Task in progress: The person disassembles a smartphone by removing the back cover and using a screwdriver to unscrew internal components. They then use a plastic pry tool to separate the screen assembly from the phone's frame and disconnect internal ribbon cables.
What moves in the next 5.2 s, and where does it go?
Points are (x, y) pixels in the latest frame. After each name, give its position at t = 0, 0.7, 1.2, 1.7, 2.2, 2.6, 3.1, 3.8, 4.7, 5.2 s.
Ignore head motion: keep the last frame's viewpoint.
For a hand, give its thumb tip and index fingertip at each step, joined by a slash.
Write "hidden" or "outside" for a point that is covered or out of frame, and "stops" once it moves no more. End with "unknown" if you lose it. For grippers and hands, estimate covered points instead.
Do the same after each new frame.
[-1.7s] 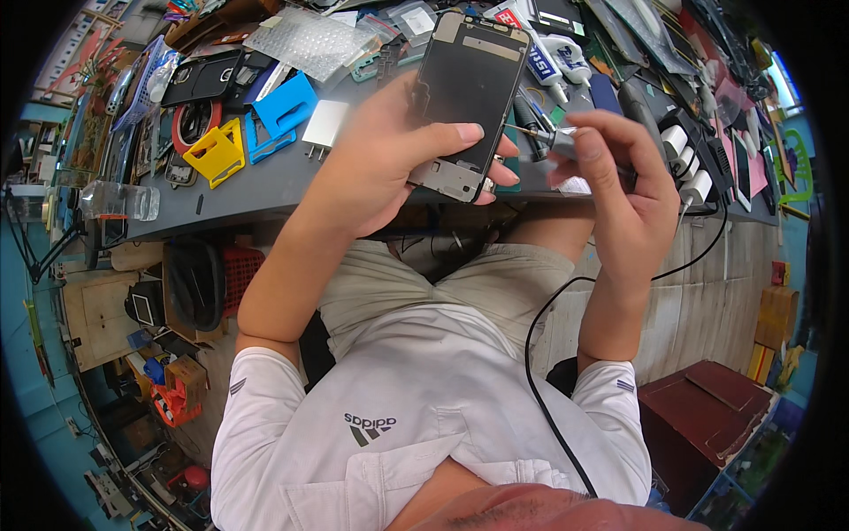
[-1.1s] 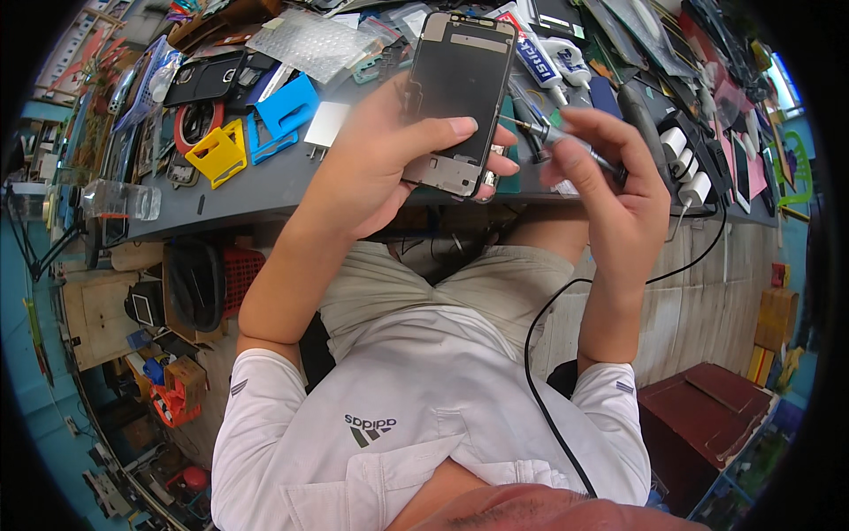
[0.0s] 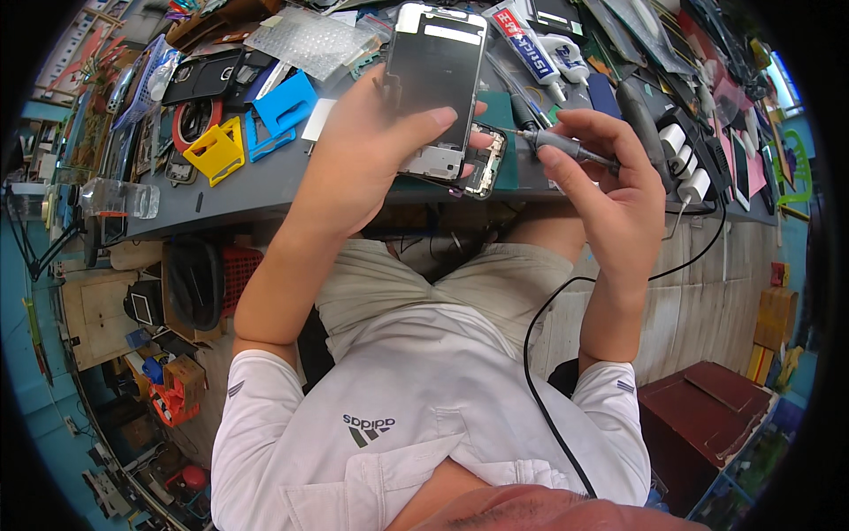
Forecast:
black phone screen assembly: (431, 92) (467, 99) (436, 69) (427, 75) (426, 76) (425, 71) (420, 71) (415, 70) (453, 102) (448, 102)
gray precision screwdriver: (565, 147) (573, 151) (566, 158) (563, 148) (563, 150) (559, 157) (557, 152) (558, 149) (553, 162) (561, 156)
left hand: (452, 110)/(456, 77) (482, 123)/(480, 87) (458, 95)/(466, 58) (441, 98)/(460, 56) (441, 99)/(460, 56) (448, 100)/(461, 54) (446, 98)/(457, 54) (444, 96)/(455, 55) (468, 148)/(463, 89) (465, 147)/(460, 88)
right hand: (551, 154)/(564, 116) (565, 159)/(578, 122) (553, 168)/(566, 139) (550, 156)/(566, 130) (548, 159)/(565, 132) (551, 160)/(561, 140) (555, 154)/(555, 126) (546, 157)/(558, 120) (543, 163)/(553, 135) (560, 160)/(571, 134)

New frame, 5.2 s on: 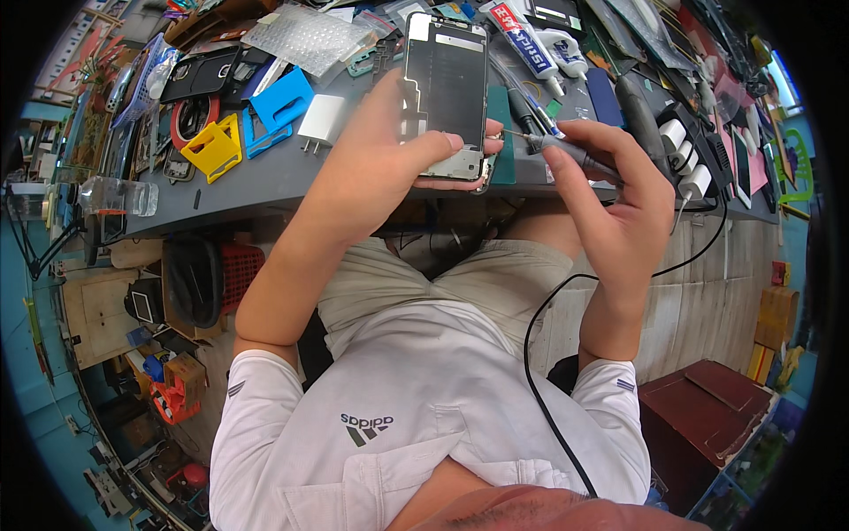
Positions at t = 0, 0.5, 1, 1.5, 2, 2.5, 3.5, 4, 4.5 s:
black phone screen assembly: (444, 96) (420, 131) (433, 166) (426, 182) (390, 177) (364, 97) (352, 112) (356, 113) (348, 112)
gray precision screwdriver: (560, 150) (560, 167) (574, 151) (582, 151) (583, 167) (552, 172) (549, 168) (549, 164) (554, 164)
left hand: (462, 141)/(457, 82) (429, 114)/(447, 113) (445, 180)/(465, 117) (439, 214)/(454, 129) (326, 137)/(431, 120) (284, 73)/(373, 41) (295, 109)/(332, 60) (304, 116)/(331, 65) (300, 116)/(322, 67)
right hand: (559, 154)/(570, 128) (557, 179)/(570, 145) (565, 163)/(578, 133) (575, 163)/(589, 134) (581, 177)/(592, 147) (545, 184)/(557, 151) (543, 184)/(556, 150) (539, 180)/(554, 144) (540, 181)/(562, 145)

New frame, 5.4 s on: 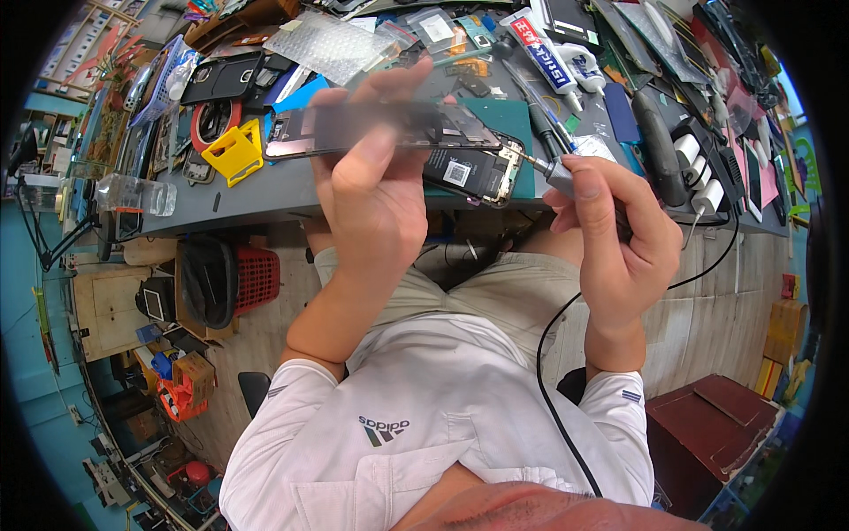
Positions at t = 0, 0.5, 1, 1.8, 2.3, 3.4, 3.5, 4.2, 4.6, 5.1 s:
black phone screen assembly: (383, 129) (387, 122) (388, 119) (400, 143) (457, 162) (400, 133) (402, 135) (377, 149) (376, 151) (383, 177)
gray precision screwdriver: (562, 179) (562, 163) (573, 162) (572, 162) (572, 171) (570, 201) (574, 200) (570, 188) (567, 184) (557, 185)
left hand: (364, 131)/(350, 75) (376, 119)/(354, 74) (378, 114)/(356, 69) (344, 111)/(419, 77) (451, 137)/(489, 114) (334, 101)/(449, 81) (333, 102)/(437, 74) (403, 161)/(339, 94) (416, 165)/(341, 96) (452, 189)/(358, 128)
right hand: (561, 190)/(572, 160) (562, 176)/(571, 134) (561, 181)/(572, 135) (567, 167)/(577, 134) (563, 171)/(573, 142) (556, 218)/(577, 180) (561, 216)/(583, 178) (558, 201)/(578, 168) (554, 197)/(577, 165) (562, 195)/(569, 172)

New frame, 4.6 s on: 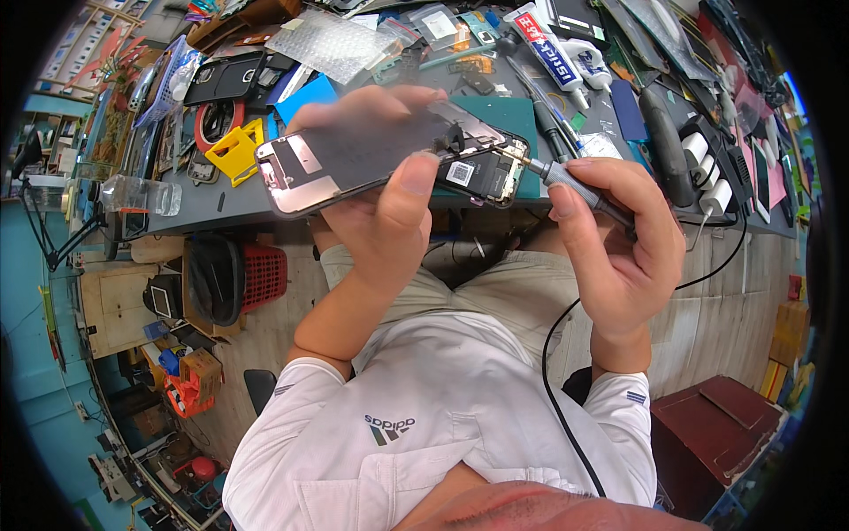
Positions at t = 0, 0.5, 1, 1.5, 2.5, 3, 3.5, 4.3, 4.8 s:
black phone screen assembly: (375, 153) (382, 179) (389, 174) (392, 165) (368, 144) (369, 148) (422, 143) (436, 148) (482, 170)
gray precision screwdriver: (572, 185) (562, 186) (568, 184) (574, 173) (573, 173) (577, 172) (570, 136) (574, 137) (641, 134)
left hand: (416, 166)/(339, 97) (453, 190)/(356, 129) (464, 183)/(355, 123) (461, 169)/(362, 114) (393, 140)/(342, 104) (392, 143)/(344, 114) (365, 121)/(440, 122) (408, 126)/(439, 131) (313, 145)/(489, 135)
right hand: (559, 198)/(582, 165) (566, 196)/(574, 172) (552, 195)/(575, 159) (568, 185)/(581, 136) (567, 180)/(574, 143) (576, 177)/(582, 146) (549, 186)/(549, 152) (561, 201)/(554, 170) (579, 190)/(590, 154)

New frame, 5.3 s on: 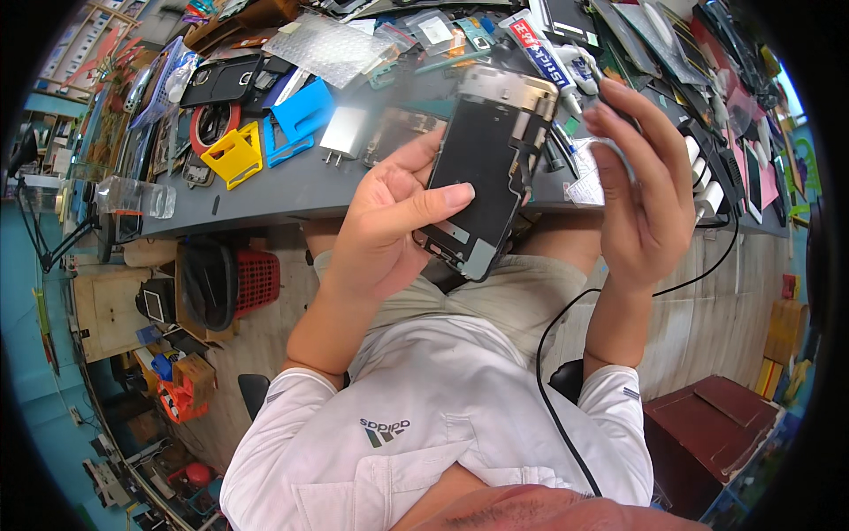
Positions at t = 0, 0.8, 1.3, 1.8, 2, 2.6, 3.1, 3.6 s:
black phone screen assembly: (486, 170) (436, 177) (433, 175) (445, 154) (445, 149) (449, 149) (449, 150) (481, 160)
gray precision screwdriver: (612, 101) (565, 186) (567, 192) (571, 176) (567, 162) (565, 151) (579, 156) (582, 166)
left hand: (466, 193)/(475, 125) (444, 175)/(452, 138) (448, 176)/(452, 133) (473, 157)/(458, 112) (468, 144)/(461, 106) (468, 135)/(464, 98) (474, 141)/(463, 94) (502, 157)/(496, 103)
right hand: (590, 150)/(595, 111) (561, 200)/(585, 163) (560, 204)/(582, 174) (557, 181)/(568, 132) (554, 179)/(559, 122) (558, 160)/(562, 115) (569, 161)/(577, 120) (577, 171)/(587, 130)

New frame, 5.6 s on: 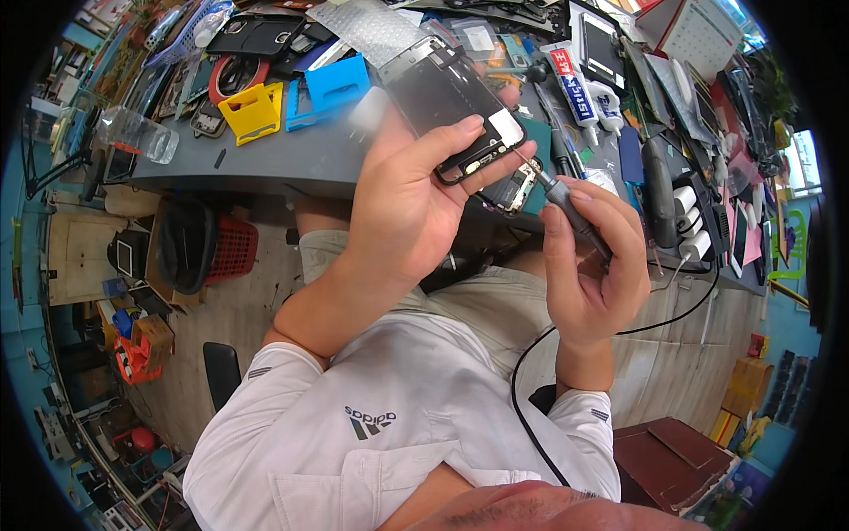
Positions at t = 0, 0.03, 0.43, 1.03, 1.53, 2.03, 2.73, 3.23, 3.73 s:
black phone screen assembly: (451, 109) (449, 109) (448, 108) (438, 101) (437, 101) (438, 102) (447, 114) (508, 143) (501, 132)
gray precision screwdriver: (566, 203) (566, 203) (566, 201) (567, 199) (560, 193) (560, 194) (582, 202) (582, 202) (600, 203)
left hand: (471, 122)/(464, 62) (470, 121)/(463, 61) (470, 120)/(463, 60) (484, 120)/(452, 65) (476, 119)/(449, 61) (473, 119)/(452, 62) (458, 117)/(455, 68) (522, 153)/(525, 113) (513, 131)/(519, 103)
right hand: (543, 211)/(581, 189) (543, 211)/(581, 189) (544, 209)/(580, 186) (533, 204)/(588, 169) (542, 207)/(574, 170) (541, 205)/(574, 172) (576, 203)/(588, 186) (574, 200)/(588, 185) (594, 201)/(608, 189)

